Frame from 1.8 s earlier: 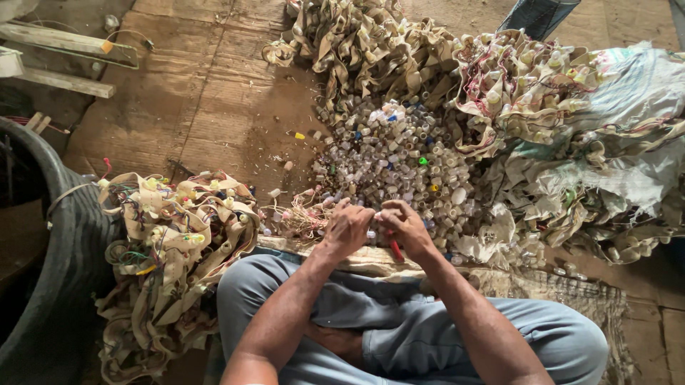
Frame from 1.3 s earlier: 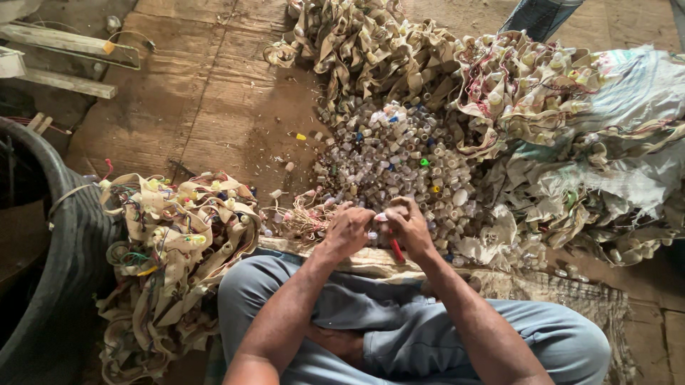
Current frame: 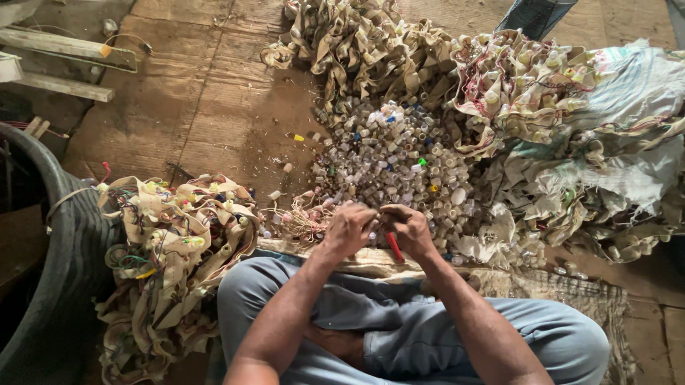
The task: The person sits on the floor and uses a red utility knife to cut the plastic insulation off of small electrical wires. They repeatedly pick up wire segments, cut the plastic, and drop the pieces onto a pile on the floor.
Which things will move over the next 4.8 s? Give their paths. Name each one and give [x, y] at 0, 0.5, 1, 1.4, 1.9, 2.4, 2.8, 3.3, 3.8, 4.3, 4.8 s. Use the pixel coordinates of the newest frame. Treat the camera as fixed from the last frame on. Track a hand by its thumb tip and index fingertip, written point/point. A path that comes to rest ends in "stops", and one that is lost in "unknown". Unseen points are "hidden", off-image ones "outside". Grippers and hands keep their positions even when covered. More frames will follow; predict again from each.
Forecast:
red-handled cutters: [391, 240] [386, 232] [393, 211] [394, 218] [381, 224] [384, 222] [389, 218] [395, 220] [407, 232] stops
small wired bulb socket: [378, 215] [371, 209] [355, 197] [349, 190] [345, 186] [344, 188] [346, 189] [333, 182] [330, 181] hidden hidden
left hand: [375, 221]/[376, 217] [369, 211]/[367, 209] [352, 198]/[353, 196] [346, 190]/[346, 190] [343, 188]/[342, 186] [340, 196]/[342, 187] [342, 188]/[343, 190] [334, 182]/[336, 183] [333, 180]/[334, 179] [367, 213]/[370, 207] [363, 219]/[365, 211]
right hand: [388, 216]/[382, 209] [383, 238]/[399, 216] [381, 222]/[384, 230] [385, 238]/[385, 232] [385, 240]/[383, 235] [378, 239]/[382, 227] [374, 229]/[372, 236] [385, 231]/[389, 226] [357, 228]/[357, 223] [384, 198]/[376, 219] [378, 208]/[373, 207]

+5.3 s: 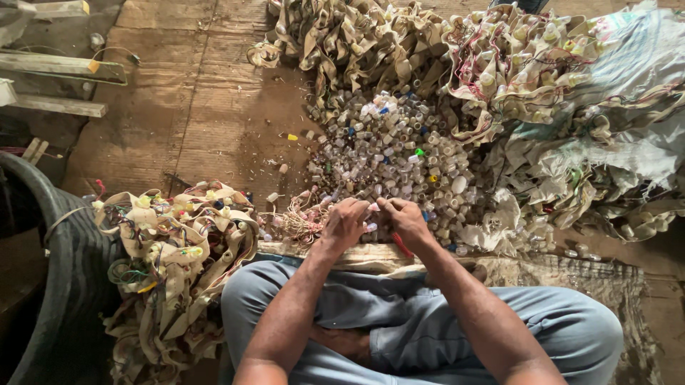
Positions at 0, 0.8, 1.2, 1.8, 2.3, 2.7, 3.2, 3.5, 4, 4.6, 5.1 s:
red-handled cutters: [396, 237] [396, 237] [390, 229] [383, 218] [378, 232] [379, 230] [381, 228] [379, 225] [394, 215] [395, 229] [395, 241]
small wired bulb socket: [374, 206] [376, 201] [364, 197] [352, 187] [351, 191] [352, 193] [352, 193] [352, 192] [344, 189] hidden hidden
left hand: [366, 215]/[365, 209] [362, 209]/[361, 185] [361, 198]/[361, 197] [348, 189]/[349, 188] [347, 190]/[348, 193] [347, 194]/[350, 196] [348, 196]/[353, 199] [350, 192]/[353, 191] [344, 186]/[349, 190] [363, 227]/[366, 216] [355, 230]/[360, 210]
right hand: [381, 206]/[377, 204] [386, 199]/[386, 197] [382, 220]/[399, 205] [392, 230]/[394, 227] [389, 248]/[389, 239] [389, 248]/[389, 238] [389, 242]/[389, 230] [377, 235]/[381, 242] [394, 227]/[395, 225] [387, 222]/[393, 209] [389, 207]/[381, 214]

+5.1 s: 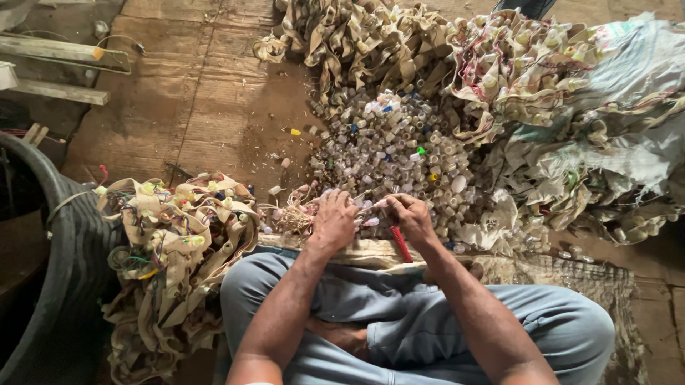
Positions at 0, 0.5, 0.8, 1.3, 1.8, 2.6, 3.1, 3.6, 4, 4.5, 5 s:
red-handled cutters: [395, 232] [395, 232] [395, 232] [395, 232] [395, 232] [395, 232] [395, 236] [387, 216] [380, 224] [379, 222] [404, 211]
small wired bulb socket: [379, 204] [379, 207] [378, 209] [377, 210] [376, 207] [380, 205] [364, 198] [351, 188] [351, 189] [353, 190] [349, 184]
left hand: [354, 223]/[359, 203] [369, 214]/[371, 211] [365, 217]/[367, 216] [360, 224]/[365, 218] [362, 220]/[367, 214] [368, 215]/[370, 200] [363, 202]/[364, 198] [349, 189]/[348, 188] [351, 192]/[351, 190] [349, 197]/[352, 191] [350, 188]/[349, 185]
right hand: [388, 201]/[380, 208] [386, 201]/[382, 214] [382, 205]/[380, 211] [383, 207]/[380, 208] [391, 210]/[385, 202] [392, 201]/[389, 207] [390, 236]/[410, 218] [391, 236]/[390, 234] [386, 242]/[387, 237] [375, 237]/[383, 225] [393, 217]/[397, 227]

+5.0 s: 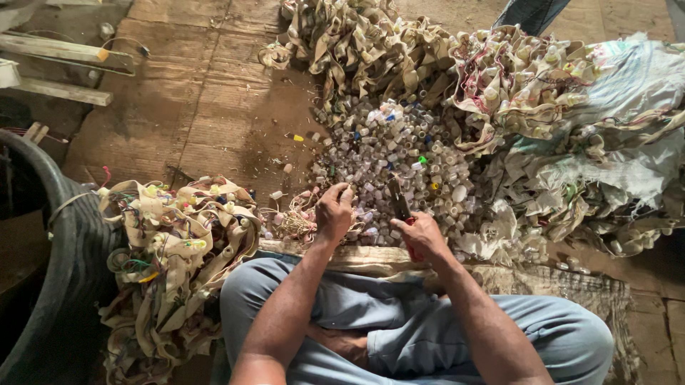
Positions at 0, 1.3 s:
left hand: [350, 191]/[349, 189] [358, 217]/[363, 204]
right hand: [392, 220]/[397, 230] [392, 200]/[399, 213]

